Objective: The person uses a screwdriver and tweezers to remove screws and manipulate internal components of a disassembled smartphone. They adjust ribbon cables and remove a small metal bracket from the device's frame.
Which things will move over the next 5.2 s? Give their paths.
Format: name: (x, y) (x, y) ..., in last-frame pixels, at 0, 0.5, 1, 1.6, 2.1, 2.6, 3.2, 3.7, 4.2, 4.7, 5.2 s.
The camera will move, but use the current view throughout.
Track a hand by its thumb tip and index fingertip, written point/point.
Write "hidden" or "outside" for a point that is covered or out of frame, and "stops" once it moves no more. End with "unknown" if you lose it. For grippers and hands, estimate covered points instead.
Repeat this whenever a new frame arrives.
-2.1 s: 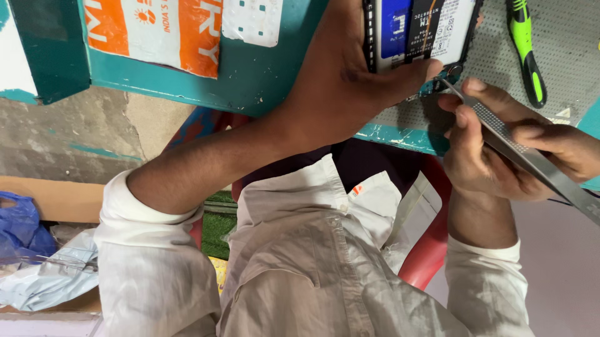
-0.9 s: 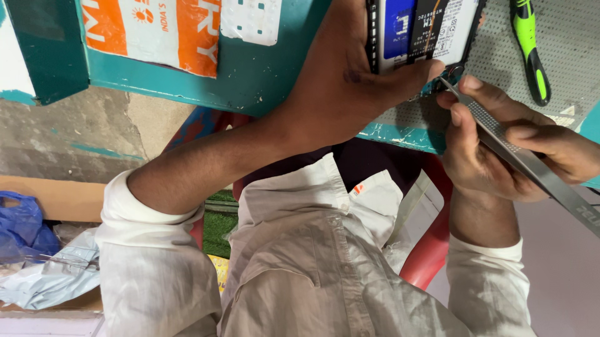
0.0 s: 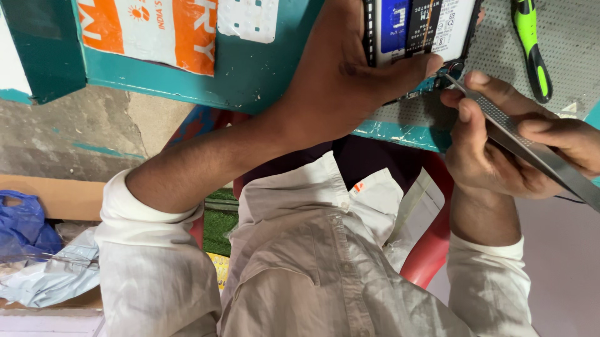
opened smartphone: (422, 11) (429, 12) (428, 11) (427, 13) (427, 14) (415, 3) outside outside outside outside outside
metal tweezers: (532, 148) (533, 149) (540, 144) (541, 134) (540, 137) (572, 129) hidden hidden hidden hidden hidden
left hand: (433, 61)/(398, 40) (437, 62)/(403, 31) (436, 61)/(398, 43) (436, 63)/(401, 48) (439, 64)/(405, 50) (438, 63)/(442, 27) (428, 68)/outside (427, 73)/outside (432, 71)/outside (443, 84)/outside (497, 98)/outside
right hand: (470, 101)/(540, 106) (463, 104)/(528, 114) (476, 97)/(564, 108) (482, 92)/(545, 91) (486, 95)/(547, 97) (532, 99)/(585, 105) outside outside outside (430, 101)/(473, 69) (488, 113)/(520, 108)

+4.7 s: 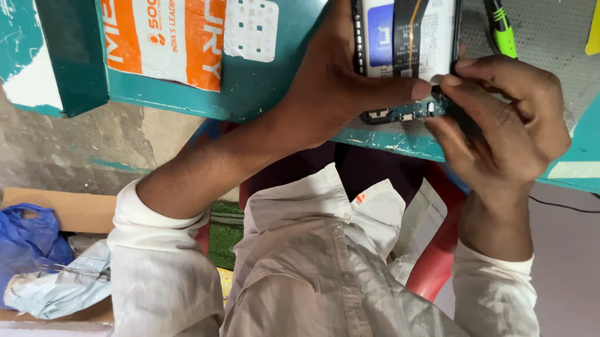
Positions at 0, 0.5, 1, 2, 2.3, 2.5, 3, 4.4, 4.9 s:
opened smartphone: (408, 22) (453, 10) outside outside outside outside outside outside outside
left hand: (422, 93)/(402, 6) (464, 101)/(450, 4) (534, 82)/(519, 6) (528, 74)/(508, 8) (521, 76)/(503, 11) (527, 77)/(514, 8) (524, 76)/(501, 15) (520, 78)/outside (544, 86)/outside
right hand: (416, 109)/(450, 80) (468, 119)/(494, 113) (501, 113)/(534, 112) (496, 101)/(534, 89) (493, 110)/(529, 99) (490, 114)/(526, 108) (490, 116)/(520, 113) (476, 124)/(514, 126) (536, 116)/outside

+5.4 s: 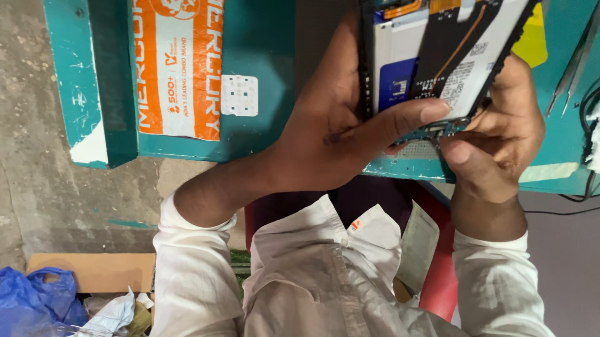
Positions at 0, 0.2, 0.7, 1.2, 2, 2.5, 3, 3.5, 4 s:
opened smartphone: (441, 33) (440, 32) (455, 37) (416, 47) outside outside outside outside outside
left hand: (431, 111)/(405, 4) (427, 111)/(400, 3) (435, 115)/(415, 14) (416, 118)/(410, 45) (418, 45)/outside (415, 36)/outside (419, 36)/outside (416, 36)/outside (426, 32)/outside
right hand: (458, 137)/(481, 56) (446, 127)/(476, 48) (444, 120)/(471, 58) (420, 129)/(438, 72) (420, 66)/(432, 6) (415, 63)/(432, 1) (416, 63)/(433, 2) (424, 64)/outside (432, 59)/outside

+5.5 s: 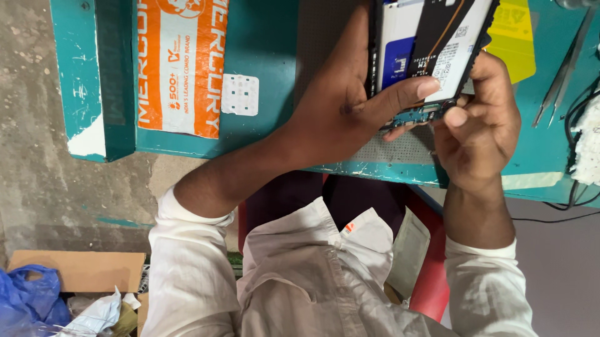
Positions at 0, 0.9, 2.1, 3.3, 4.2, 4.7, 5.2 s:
opened smartphone: (431, 19) (435, 23) (435, 27) (433, 27) (422, 30) (425, 29) (377, 36)
left hand: (430, 86)/(412, 15) (432, 86)/(407, 3) (435, 87)/(406, 15) (430, 86)/(405, 2) (428, 85)/(400, 24) (432, 84)/(404, 17) (378, 83)/(368, 36)
right hand: (457, 109)/(456, 59) (439, 103)/(463, 68) (432, 104)/(468, 60) (439, 107)/(463, 69) (430, 102)/(453, 64) (430, 100)/(461, 58) (431, 105)/(436, 48)

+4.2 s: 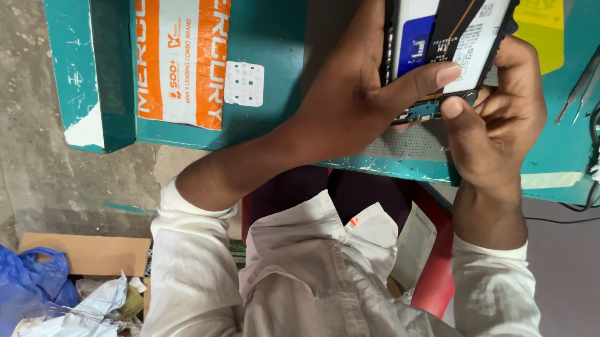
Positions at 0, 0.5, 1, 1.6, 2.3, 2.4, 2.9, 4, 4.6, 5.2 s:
opened smartphone: (448, 13) (452, 11) (397, 19) (357, 117) (367, 112) (362, 111) (362, 109) (362, 102) stops
black and orange screwdriver: hidden hidden (509, 20) (509, 20) (509, 20) (509, 20) hidden (509, 113) (497, 123) (493, 125)
left hand: (453, 76)/(423, 6) (456, 74)/outside (396, 72)/(387, 19) (335, 149)/(354, 144) (380, 162)/(391, 85) (377, 159)/(388, 88) (374, 155)/(384, 95) (365, 151)/(380, 95) (364, 150)/(383, 92) unknown
right hand: (451, 94)/(478, 51) (451, 92)/(488, 46) (451, 97)/(461, 33) (419, 118)/(407, 99) (435, 99)/(443, 89) (434, 100)/(443, 92) (504, 72)/(512, 69) (465, 113)/(477, 114) (444, 116)/(499, 101) (440, 122)/(526, 119)

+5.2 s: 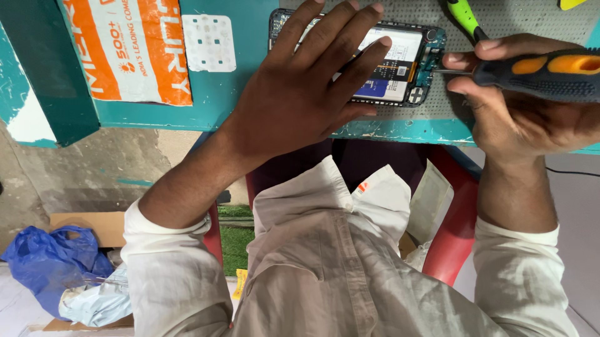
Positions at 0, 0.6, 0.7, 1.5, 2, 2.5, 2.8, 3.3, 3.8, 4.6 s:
opened smartphone: (356, 56) (356, 56) (356, 56) (356, 56) (354, 54) (356, 52) (354, 59) (347, 51) (348, 49) (347, 42)
black and orange screwdriver: (525, 73) (523, 75) (523, 74) (494, 91) (500, 84) (486, 93) (514, 74) (495, 70) (474, 74) (473, 71)
right hand: (456, 73)/(573, 61) (454, 74)/(564, 59) (453, 74)/(555, 52) (450, 87)/(535, 70) (477, 72)/(482, 57) (462, 75)/(490, 74) (482, 58)/(529, 44) (438, 77)/(548, 48) (476, 63)/(527, 58) (466, 55)/(530, 54)

